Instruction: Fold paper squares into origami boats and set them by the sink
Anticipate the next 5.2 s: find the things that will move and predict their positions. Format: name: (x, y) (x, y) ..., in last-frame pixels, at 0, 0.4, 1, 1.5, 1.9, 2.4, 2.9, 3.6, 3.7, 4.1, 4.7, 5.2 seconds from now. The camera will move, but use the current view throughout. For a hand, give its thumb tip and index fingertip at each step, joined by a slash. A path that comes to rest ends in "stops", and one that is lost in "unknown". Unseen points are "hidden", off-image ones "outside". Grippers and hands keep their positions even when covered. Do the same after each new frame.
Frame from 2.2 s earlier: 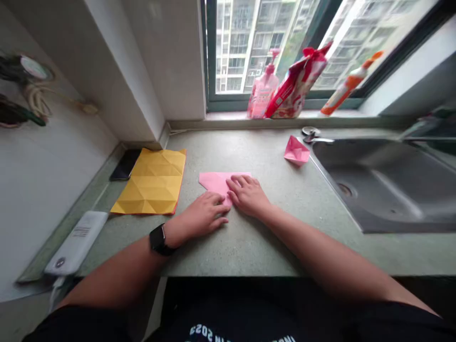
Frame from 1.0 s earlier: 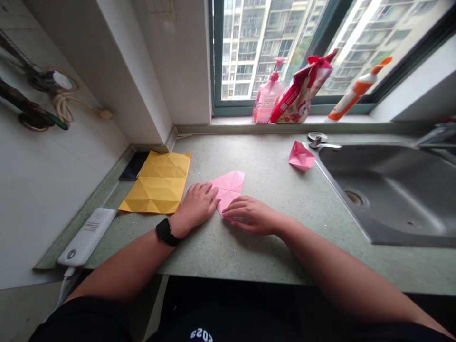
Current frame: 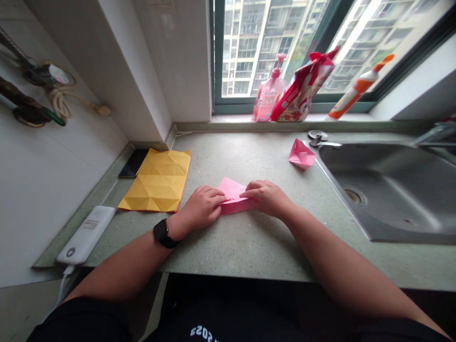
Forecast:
pink origami paper sheet: (233, 196) (231, 197) (230, 194) (231, 190) (230, 188) (230, 187) (231, 189) (232, 187) (230, 187) stops
left hand: (221, 207)/(229, 204) (215, 205)/(218, 209) (206, 192)/(213, 187) (228, 209)/(231, 198) (229, 208)/(230, 195) (228, 205)/(230, 193) (228, 206)/(230, 195) (230, 205)/(232, 195) (229, 205)/(231, 195) (217, 198)/(219, 197) (201, 189)/(199, 192) (213, 205)/(216, 195)
right hand: (247, 199)/(239, 200) (248, 202)/(243, 206) (251, 191)/(242, 185) (247, 187)/(240, 182) (239, 195)/(230, 190) (236, 200)/(230, 198) (249, 199)/(243, 199) (234, 201)/(228, 191) (231, 203)/(227, 192) (232, 202)/(228, 194) (234, 203)/(228, 193) (239, 204)/(235, 197)

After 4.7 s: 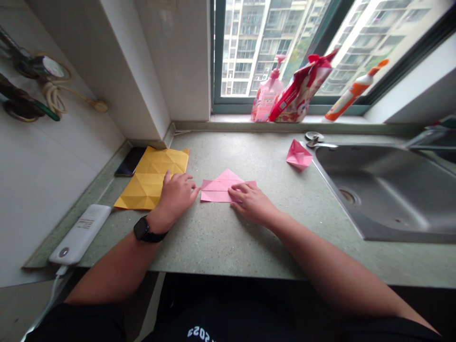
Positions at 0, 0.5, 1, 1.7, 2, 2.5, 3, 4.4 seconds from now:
left hand: (200, 188)/(197, 191) (211, 205)/(214, 194) (205, 199)/(209, 202) (203, 189)/(200, 177) (216, 197)/(221, 183) (227, 212)/(226, 198) (213, 208)/(220, 204) (207, 193)/(212, 188)
right hand: (232, 202)/(226, 193) (237, 204)/(233, 197) (252, 182)/(247, 179) (242, 190)/(236, 189) (242, 185)/(242, 171) (236, 201)/(226, 196) (242, 201)/(228, 193) (244, 196)/(235, 189)

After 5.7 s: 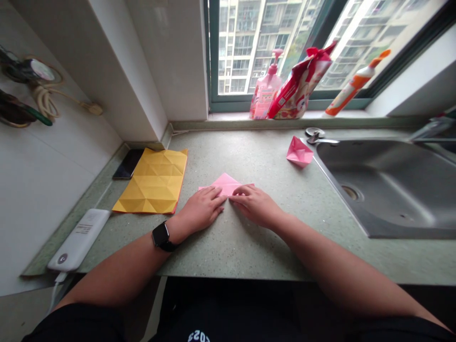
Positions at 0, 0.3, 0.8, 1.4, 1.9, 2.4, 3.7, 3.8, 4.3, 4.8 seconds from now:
pink origami paper sheet: (227, 186) (226, 185) (227, 187) (228, 187) (226, 186) (224, 187) (214, 182) (215, 182) (215, 189) (217, 193)
left hand: (223, 208)/(227, 199) (222, 207)/(225, 200) (221, 208)/(224, 202) (223, 207)/(223, 201) (221, 208)/(221, 201) (197, 196)/(194, 200) (219, 202)/(214, 203) (225, 206)/(219, 206) (225, 209)/(228, 206) (227, 219)/(233, 211)
right hand: (235, 202)/(227, 202) (233, 203)/(226, 202) (248, 199)/(249, 205) (260, 181)/(256, 183) (233, 203)/(227, 200) (235, 203)/(227, 200) (234, 200)/(227, 194) (230, 206)/(226, 201) (240, 199)/(236, 202) (246, 202)/(242, 206)

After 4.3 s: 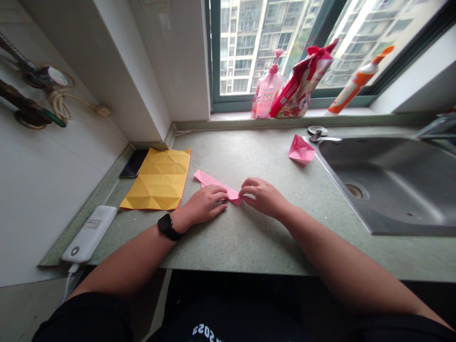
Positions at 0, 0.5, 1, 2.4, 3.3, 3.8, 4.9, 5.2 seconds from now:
pink origami paper sheet: (217, 187) (219, 191) (221, 191) (221, 192) (221, 190) (220, 190) (229, 193) (229, 185)
left hand: (227, 206)/(230, 203) (229, 216)/(235, 208) (232, 216)/(238, 202) (234, 215)/(239, 200) (234, 215)/(239, 199) (234, 215)/(240, 199) (206, 194)/(206, 198) (212, 196)/(215, 194)
right hand: (242, 197)/(238, 200) (248, 199)/(244, 204) (246, 191)/(244, 194) (244, 188)/(246, 173) (244, 199)/(238, 202) (242, 199)/(234, 199) (239, 200)/(229, 194) (235, 206)/(228, 205)

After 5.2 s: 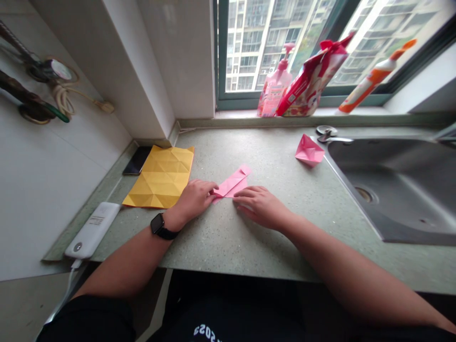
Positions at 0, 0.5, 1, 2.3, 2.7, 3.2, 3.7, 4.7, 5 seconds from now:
left hand: (216, 196)/(218, 193) (222, 198)/(226, 192) (222, 196)/(223, 190) (211, 207)/(219, 209) (208, 207)/(217, 210) (203, 204)/(216, 209) (219, 200)/(223, 201) (220, 212)/(221, 198) (221, 209)/(225, 191)
right hand: (238, 207)/(232, 205) (238, 204)/(227, 195) (237, 208)/(224, 199) (234, 210)/(225, 201) (228, 219)/(220, 204) (236, 202)/(228, 200) (237, 201)/(229, 198) (250, 182)/(243, 183) (250, 180)/(245, 181)

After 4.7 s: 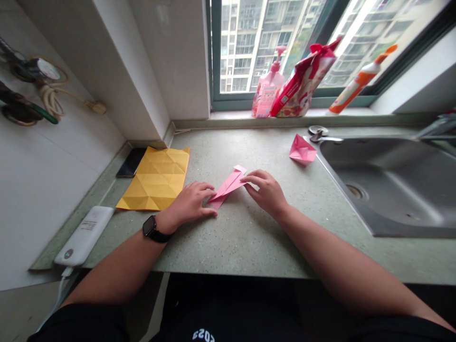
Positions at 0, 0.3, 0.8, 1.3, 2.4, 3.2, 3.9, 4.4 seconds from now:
pink origami paper sheet: (229, 186) (228, 186) (225, 182) (230, 174) (226, 183) stops
left hand: (216, 213)/(218, 198) (217, 210)/(221, 192) (208, 186)/(211, 187) (204, 177)/(202, 183) (225, 214)/(230, 196) (222, 201)/(221, 203) (221, 201)/(221, 198) (219, 207)/(220, 206)
right hand: (245, 182)/(239, 184) (245, 180)/(240, 181) (241, 186)/(240, 171) (248, 181)/(247, 180) (240, 197)/(229, 188) (238, 204)/(228, 196) (236, 208)/(224, 201) (232, 211)/(224, 205)

